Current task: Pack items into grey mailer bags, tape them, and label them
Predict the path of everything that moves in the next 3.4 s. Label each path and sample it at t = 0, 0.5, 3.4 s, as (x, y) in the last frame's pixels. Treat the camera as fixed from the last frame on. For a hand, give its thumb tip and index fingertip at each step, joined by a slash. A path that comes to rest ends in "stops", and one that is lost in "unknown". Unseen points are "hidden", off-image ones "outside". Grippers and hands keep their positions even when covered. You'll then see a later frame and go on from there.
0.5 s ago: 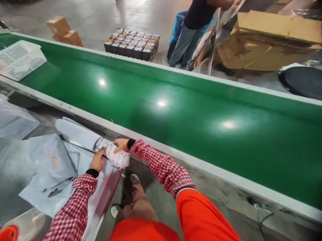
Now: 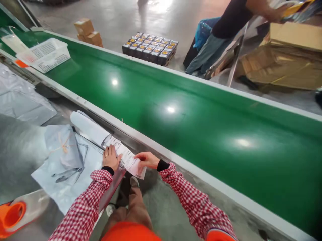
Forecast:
white shipping label: (136, 166) (135, 166) outside
left hand: (119, 153)/(113, 145) (120, 154)/(113, 146) outside
right hand: (139, 164)/(133, 159) (136, 161)/(132, 161) outside

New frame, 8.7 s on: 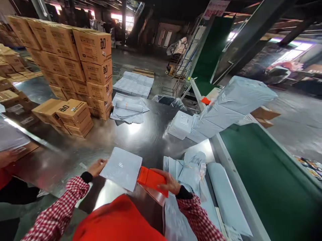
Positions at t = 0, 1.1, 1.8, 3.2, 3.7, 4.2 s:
orange tape dispenser: (152, 183) (152, 182) (156, 147) (139, 165) (136, 206) (133, 169)
grey mailer parcel: (122, 168) (130, 170) (133, 143) (111, 166) (106, 166) (111, 157)
left hand: (107, 155)/(104, 159) (135, 171)/(138, 158) (132, 125)/(132, 123) (106, 181)/(103, 163) (129, 170)/(131, 160) (98, 187)/(109, 175)
right hand: (158, 187)/(149, 170) (156, 195)/(152, 171) (159, 145)/(155, 139) (140, 155)/(139, 157) (143, 192)/(138, 188) (139, 159)/(136, 160)

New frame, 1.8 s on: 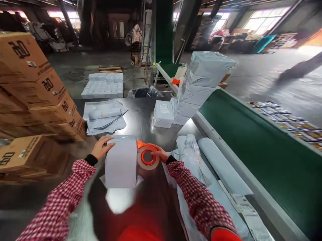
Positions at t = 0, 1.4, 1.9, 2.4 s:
orange tape dispenser: (147, 155) (138, 181) (150, 239) (133, 190)
grey mailer parcel: (121, 162) (104, 206) (99, 208) (101, 189)
left hand: (113, 142)/(113, 139) (104, 230)/(91, 211) (129, 194)/(127, 181) (98, 240)/(107, 215)
right hand: (150, 152)/(144, 146) (135, 168)/(135, 172) (152, 215)/(145, 211) (135, 175)/(132, 178)

